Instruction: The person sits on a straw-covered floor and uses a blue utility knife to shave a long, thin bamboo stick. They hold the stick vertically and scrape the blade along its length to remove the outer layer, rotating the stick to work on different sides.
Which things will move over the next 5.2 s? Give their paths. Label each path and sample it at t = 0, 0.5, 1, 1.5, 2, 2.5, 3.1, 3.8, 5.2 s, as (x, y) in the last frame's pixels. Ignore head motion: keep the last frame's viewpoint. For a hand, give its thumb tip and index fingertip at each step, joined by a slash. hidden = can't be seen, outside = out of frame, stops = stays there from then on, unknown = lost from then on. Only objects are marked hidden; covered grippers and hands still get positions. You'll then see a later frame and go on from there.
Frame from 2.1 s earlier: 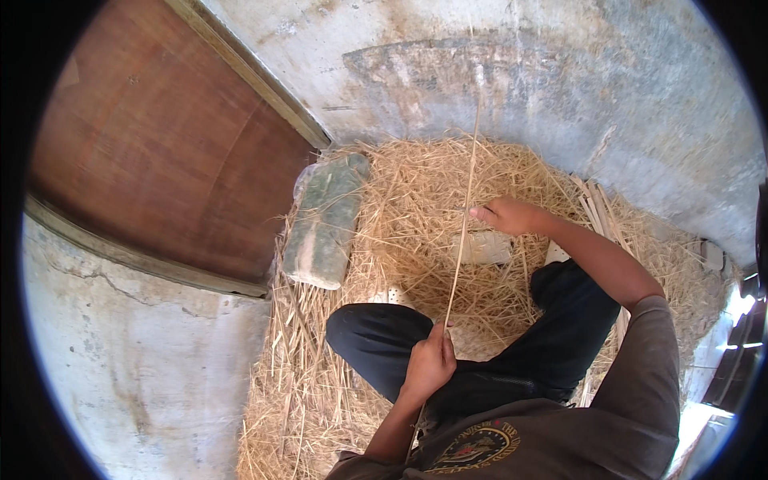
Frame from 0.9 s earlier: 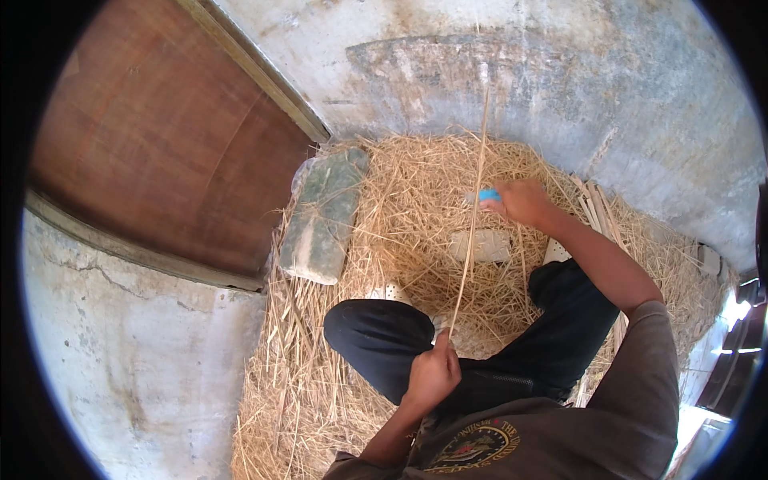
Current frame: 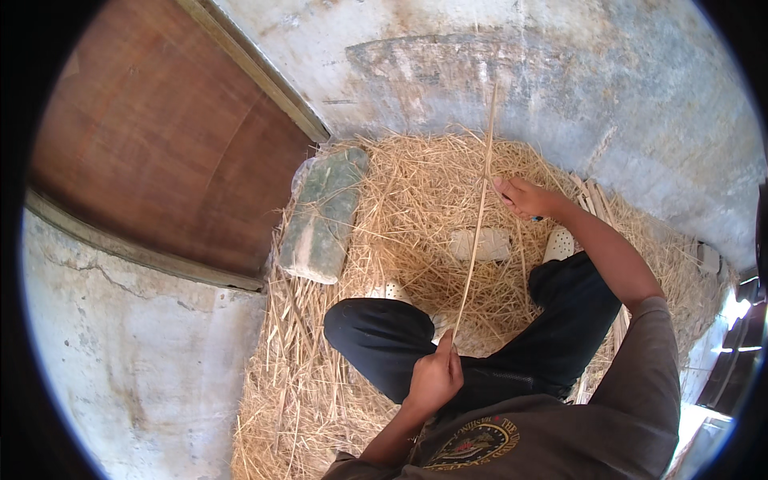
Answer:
long thin bamboo stick: (470, 271) (476, 270) (472, 277) (462, 280) (464, 280) (461, 283) (444, 254) (474, 252) (498, 215)
blue utility knife: (512, 202) (517, 187) (515, 173) (508, 182) (515, 181) (518, 181) (507, 151) (516, 144) (540, 124)
left hand: (456, 353)/(449, 330) (458, 357)/(452, 334) (450, 355)/(447, 334) (439, 358)/(439, 339) (438, 359)/(440, 340) (430, 364)/(433, 345) (439, 350)/(437, 333) (442, 344)/(465, 343) (459, 331)/(467, 318)
right hand: (491, 187)/(505, 199) (498, 180)/(513, 181) (504, 183)/(522, 169) (497, 189)/(518, 183) (505, 191)/(520, 172) (512, 194)/(526, 175) (489, 168)/(494, 143) (493, 132)/(499, 142) (518, 113)/(520, 116)

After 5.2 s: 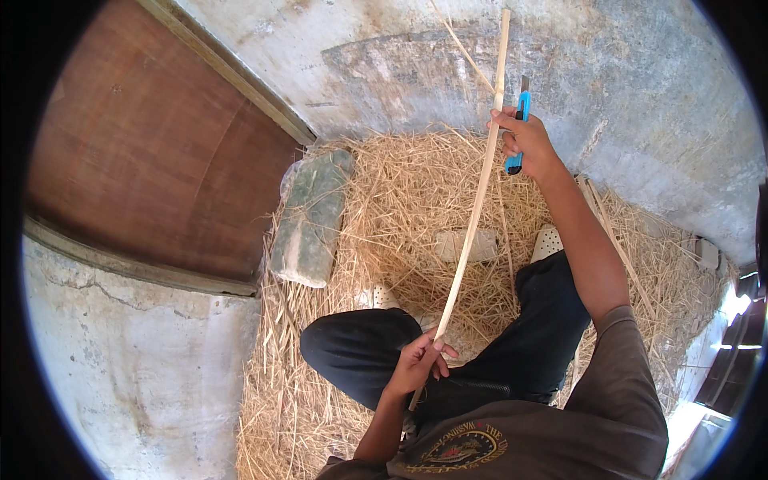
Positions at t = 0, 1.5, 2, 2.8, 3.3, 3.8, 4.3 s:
long thin bamboo stick: (473, 224) (411, 256) (418, 256) (413, 258) (398, 256) (443, 244) (431, 267)
blue utility knife: (520, 125) (438, 291) (442, 280) (441, 237) (408, 179) (460, 108) (468, 177)
left hand: (435, 342)/(445, 327) (421, 322)/(423, 330) (432, 333)/(434, 335) (436, 330)/(432, 338) (434, 335)/(429, 346) (455, 332)/(450, 348) (421, 322)/(432, 348)
right hand: (494, 114)/(498, 117) (425, 311)/(462, 288) (429, 312)/(463, 281) (429, 264)/(460, 227) (399, 205)/(438, 180) (442, 120)/(484, 116) (447, 164)/(480, 196)

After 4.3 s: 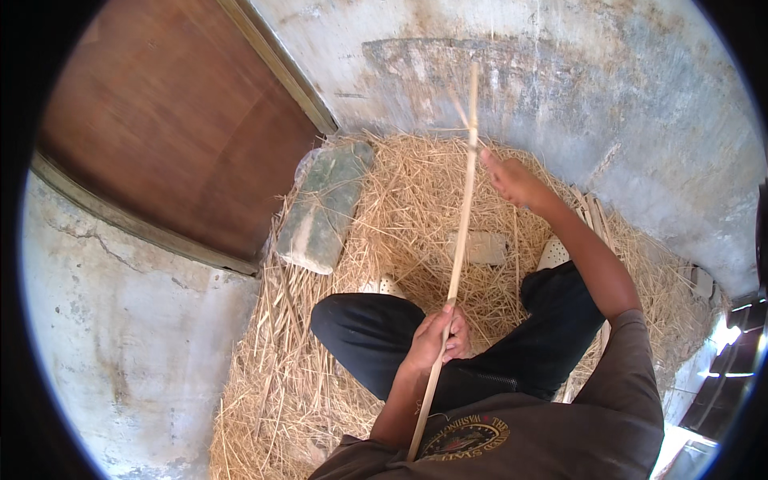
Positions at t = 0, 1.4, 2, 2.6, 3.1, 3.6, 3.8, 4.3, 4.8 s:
long thin bamboo stick: (461, 248) (469, 251) (471, 254) (444, 245) (451, 249) (476, 250) (442, 243) (435, 243) (446, 246)
blue utility knife: (500, 172) (492, 168) (510, 171) (468, 261) (474, 224) (536, 142) (485, 244) (455, 280) (473, 205)
left hand: (446, 301)/(453, 329) (466, 326)/(466, 345) (458, 320)/(466, 343) (435, 306)/(451, 313) (443, 308)/(461, 317) (459, 325)/(469, 335) (436, 303)/(448, 312) (435, 303)/(445, 313) (445, 308)/(455, 318)
right hand: (484, 157)/(508, 191) (476, 176)/(506, 165) (496, 140)/(517, 179) (452, 281)/(485, 263) (458, 232)/(487, 219) (513, 134)/(535, 162) (469, 260)/(496, 247) (444, 300)/(473, 272) (456, 224)/(488, 204)

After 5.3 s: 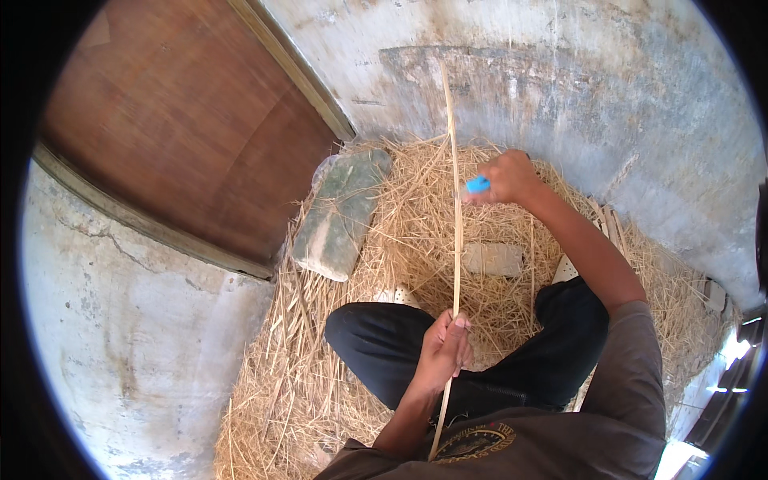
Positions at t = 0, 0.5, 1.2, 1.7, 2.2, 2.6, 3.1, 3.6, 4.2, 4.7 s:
long thin bamboo stick: (458, 252) (490, 261) (451, 254) (456, 252) (473, 261) (503, 259) (506, 257) (471, 253) (454, 253) (464, 254)
blue utility knife: (479, 185) (522, 142) (489, 266) (479, 279) (499, 202) (532, 142) (543, 135) (512, 221) (477, 296) (482, 279)
left hand: (459, 318)/(470, 327) (480, 331)/(486, 342) (453, 313)/(462, 319) (461, 319)/(466, 321) (476, 326)/(479, 329) (495, 335)/(497, 337) (496, 334)/(499, 335) (463, 317)/(477, 323) (448, 318)/(462, 325) (457, 321)/(469, 329)
right hand: (465, 194)/(497, 179) (502, 146)/(534, 147) (470, 286)/(503, 273) (465, 300)/(500, 276) (484, 221)/(512, 204) (514, 145)/(538, 148) (532, 123)/(539, 150) (494, 231)/(519, 233) (465, 311)/(495, 285) (469, 303)/(499, 275)

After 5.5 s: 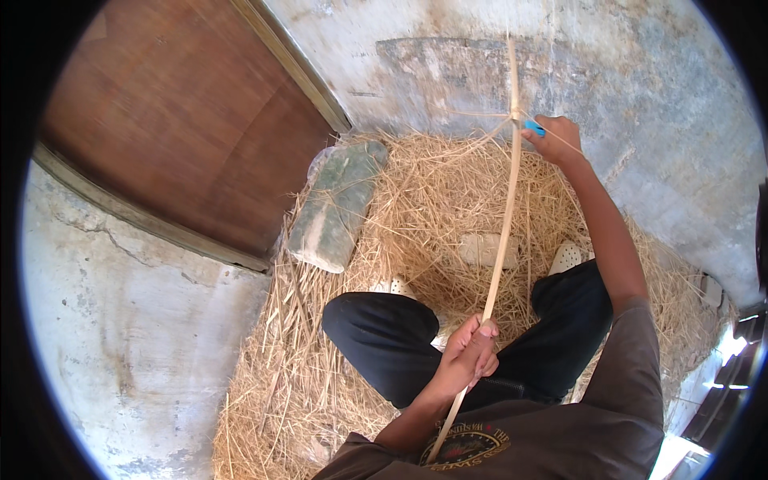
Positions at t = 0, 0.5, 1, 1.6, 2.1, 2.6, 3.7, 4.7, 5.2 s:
long thin bamboo stick: (503, 242) (473, 236) (452, 232) (463, 239) (493, 243) (523, 247) (463, 233) (500, 241) (498, 236)
blue utility knife: (534, 128) (514, 188) (479, 271) (482, 273) (518, 154) hidden (484, 263) (530, 116) (567, 170)
left hand: (485, 324)/(494, 334) (473, 298)/(479, 302) (462, 294)/(469, 295) (464, 301)/(474, 306) (490, 311)/(495, 317) (505, 328)/(508, 334) (491, 333)/(475, 307) (521, 358)/(497, 329) (490, 335)/(485, 335)
right hand: (515, 130)/(538, 131) (558, 151)/(578, 174) (467, 289)/(497, 268) (467, 289)/(499, 263) (496, 164)/(523, 164) (573, 118)/(583, 137) (470, 284)/(507, 257) (513, 120)/(542, 127) (549, 165)/(574, 187)

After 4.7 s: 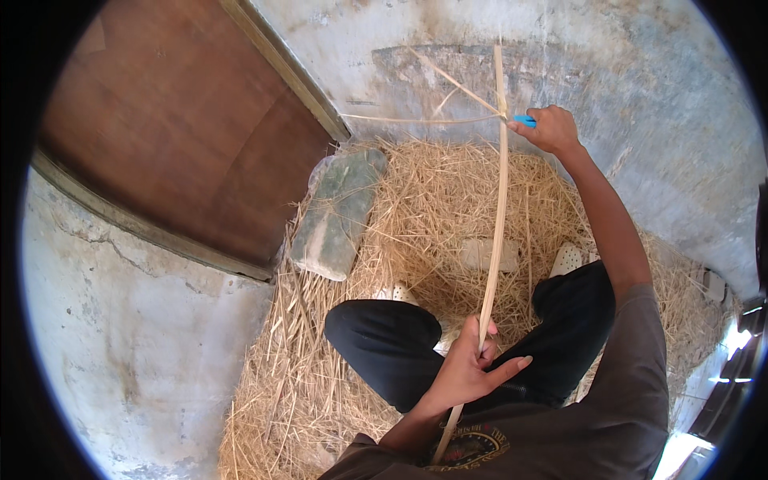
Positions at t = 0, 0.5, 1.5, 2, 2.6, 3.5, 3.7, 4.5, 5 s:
long thin bamboo stick: (497, 246) (495, 241) (468, 244) (474, 244) (506, 253) (493, 270) (417, 288) (453, 246) (471, 254)
blue utility knife: (526, 121) (564, 173) (489, 263) (494, 242) (529, 131) (552, 171) (599, 162) (472, 272) (495, 208)
left hand: (521, 360)/(496, 332) (489, 337)/(485, 338) (471, 325)/(464, 298) (471, 331)/(467, 302) (492, 342)/(489, 311) (457, 355)/(468, 333) (400, 377)/(408, 358) (453, 307)/(466, 302) (465, 328)/(477, 320)
right hand: (508, 126)/(538, 132) (546, 169)/(572, 190) (475, 283)/(511, 261) (479, 264)/(513, 247) (512, 134)/(541, 148) (540, 180)/(559, 171) (585, 153)/(603, 173) (460, 289)/(495, 266) (473, 232)/(509, 227)

